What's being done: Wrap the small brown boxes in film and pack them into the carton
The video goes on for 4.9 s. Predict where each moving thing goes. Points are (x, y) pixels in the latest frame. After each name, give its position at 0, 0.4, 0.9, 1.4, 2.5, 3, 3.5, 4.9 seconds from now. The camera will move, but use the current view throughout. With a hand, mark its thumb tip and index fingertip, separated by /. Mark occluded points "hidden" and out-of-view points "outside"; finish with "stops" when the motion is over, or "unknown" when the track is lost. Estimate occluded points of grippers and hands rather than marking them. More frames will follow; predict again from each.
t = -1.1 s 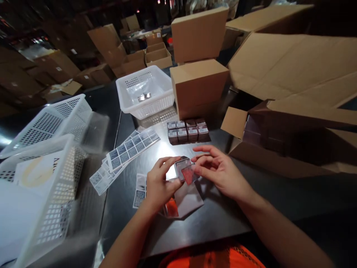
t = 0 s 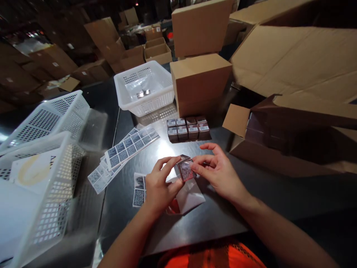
small brown box: (184, 168) (184, 168) (186, 165) (201, 151) hidden hidden hidden hidden
small brown box: (173, 134) (173, 134) (173, 134) (173, 134) (173, 134) (173, 134) (173, 140) (186, 167)
white label backing sheet: (178, 197) (178, 197) (178, 197) (178, 197) (157, 189) (159, 184) (169, 189) (193, 209)
left hand: (177, 174)/(180, 158) (178, 174)/(180, 159) (179, 173)/(173, 151) (182, 177)/(192, 172) (146, 163)/(149, 147) (154, 153)/(152, 155) (157, 153)/(159, 154) (182, 175)/(179, 158)
right hand: (189, 165)/(200, 149) (187, 164)/(201, 151) (190, 161)/(185, 146) (198, 159)/(201, 140) (159, 184)/(152, 166) (173, 164)/(171, 165) (176, 140)/(166, 122) (206, 154)/(205, 154)

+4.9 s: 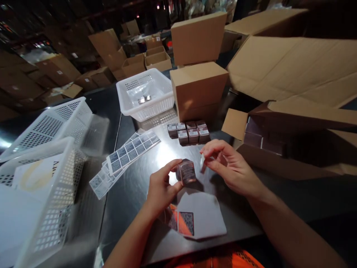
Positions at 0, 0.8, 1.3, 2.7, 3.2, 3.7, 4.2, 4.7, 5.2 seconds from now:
small brown box: (187, 171) (185, 173) (186, 173) (157, 157) (157, 153) (172, 162) (185, 173) stops
white label backing sheet: (192, 214) (192, 214) (192, 214) (177, 190) (172, 183) (199, 216) stops
square printed label: (202, 163) (193, 175) (189, 174) (157, 155) (157, 153) hidden hidden hidden hidden
square printed label: (186, 223) (186, 223) (186, 223) (177, 196) (183, 196) (194, 195) (190, 174) stops
left hand: (184, 180)/(180, 162) (183, 180)/(180, 162) (184, 180)/(180, 162) (163, 161)/(146, 150) (162, 158)/(149, 152) (175, 173)/(168, 155) (188, 182)/(182, 162) stops
right hand: (206, 157)/(205, 157) (196, 168)/(197, 152) (193, 169)/(200, 153) (176, 203)/(173, 175) (181, 186)/(176, 187) (210, 198)/(207, 199) (193, 169)/(201, 149) (193, 168)/(201, 150) (191, 168)/(201, 152)

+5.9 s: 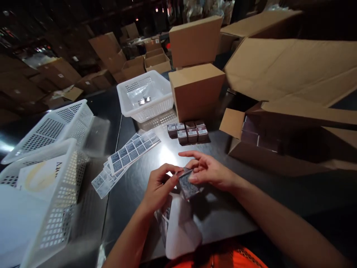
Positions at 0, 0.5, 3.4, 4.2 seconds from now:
small brown box: (190, 184) (232, 150) hidden hidden
white label backing sheet: (178, 225) (178, 225) (179, 188) (170, 182)
left hand: (178, 174)/(182, 171) (169, 166)/(170, 155) (158, 164)/(156, 154) (144, 152)/(147, 154)
right hand: (190, 179)/(179, 155) (230, 164)/(225, 135) (171, 192)/(167, 172) (173, 179)/(174, 181)

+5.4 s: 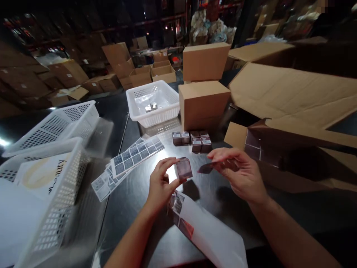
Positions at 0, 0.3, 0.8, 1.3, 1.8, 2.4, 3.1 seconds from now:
small brown box: (184, 169) (188, 175) (190, 177) (190, 176) (168, 163) (155, 154) (186, 174)
white label backing sheet: (205, 229) (205, 229) (205, 229) (205, 229) (189, 190) (177, 187) (208, 238)
square printed label: (205, 168) (193, 177) (193, 178) (193, 177) (170, 160) (155, 152) hidden
square printed label: (186, 228) (186, 228) (186, 228) (186, 228) (175, 190) (185, 184) (199, 175)
left hand: (183, 177)/(180, 161) (184, 180)/(185, 166) (187, 182)/(186, 167) (189, 182)/(187, 168) (170, 167)/(161, 156) (160, 159)/(147, 153) (189, 183)/(180, 164)
right hand: (214, 164)/(217, 162) (198, 173)/(203, 156) (196, 173)/(202, 156) (194, 172)/(202, 156) (181, 206)/(183, 182) (183, 190)/(181, 192) (200, 169)/(204, 152)

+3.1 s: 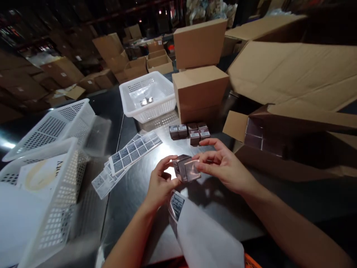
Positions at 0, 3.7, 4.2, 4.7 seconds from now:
small brown box: (184, 167) (277, 138) hidden hidden
white label backing sheet: (204, 234) hidden hidden outside
right hand: (195, 164)/(200, 145) (278, 137)/(281, 130) unknown

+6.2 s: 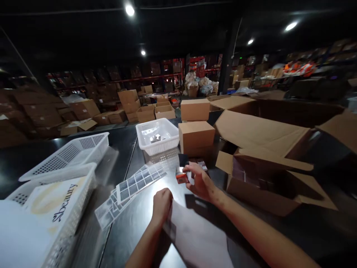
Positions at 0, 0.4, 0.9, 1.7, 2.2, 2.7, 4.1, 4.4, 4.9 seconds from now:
small brown box: (182, 175) (183, 195) (180, 193) (182, 195) (188, 200) (190, 199) (159, 181) (157, 180) (162, 183)
white label backing sheet: (194, 237) (197, 232) (197, 232) (197, 232) (197, 232) (197, 232) (190, 189) (188, 197) (197, 201)
square printed label: hidden hidden (202, 182) (193, 191) (191, 197) (190, 198) (159, 180) (157, 179) (162, 183)
left hand: (174, 191)/(173, 197) (190, 202)/(184, 187) (189, 201)/(180, 182) (188, 204)/(180, 187) (191, 207)/(184, 191) (190, 208)/(184, 191) (166, 184)/(154, 180) (165, 181)/(155, 178) (170, 184)/(159, 181)
right hand: (188, 180)/(183, 167) (193, 199)/(189, 200) (206, 179)/(207, 176) (194, 186)/(195, 182) (191, 191)/(195, 180) (191, 191)/(197, 180) (199, 217)/(190, 192) (198, 210)/(196, 212) (178, 203)/(175, 200)

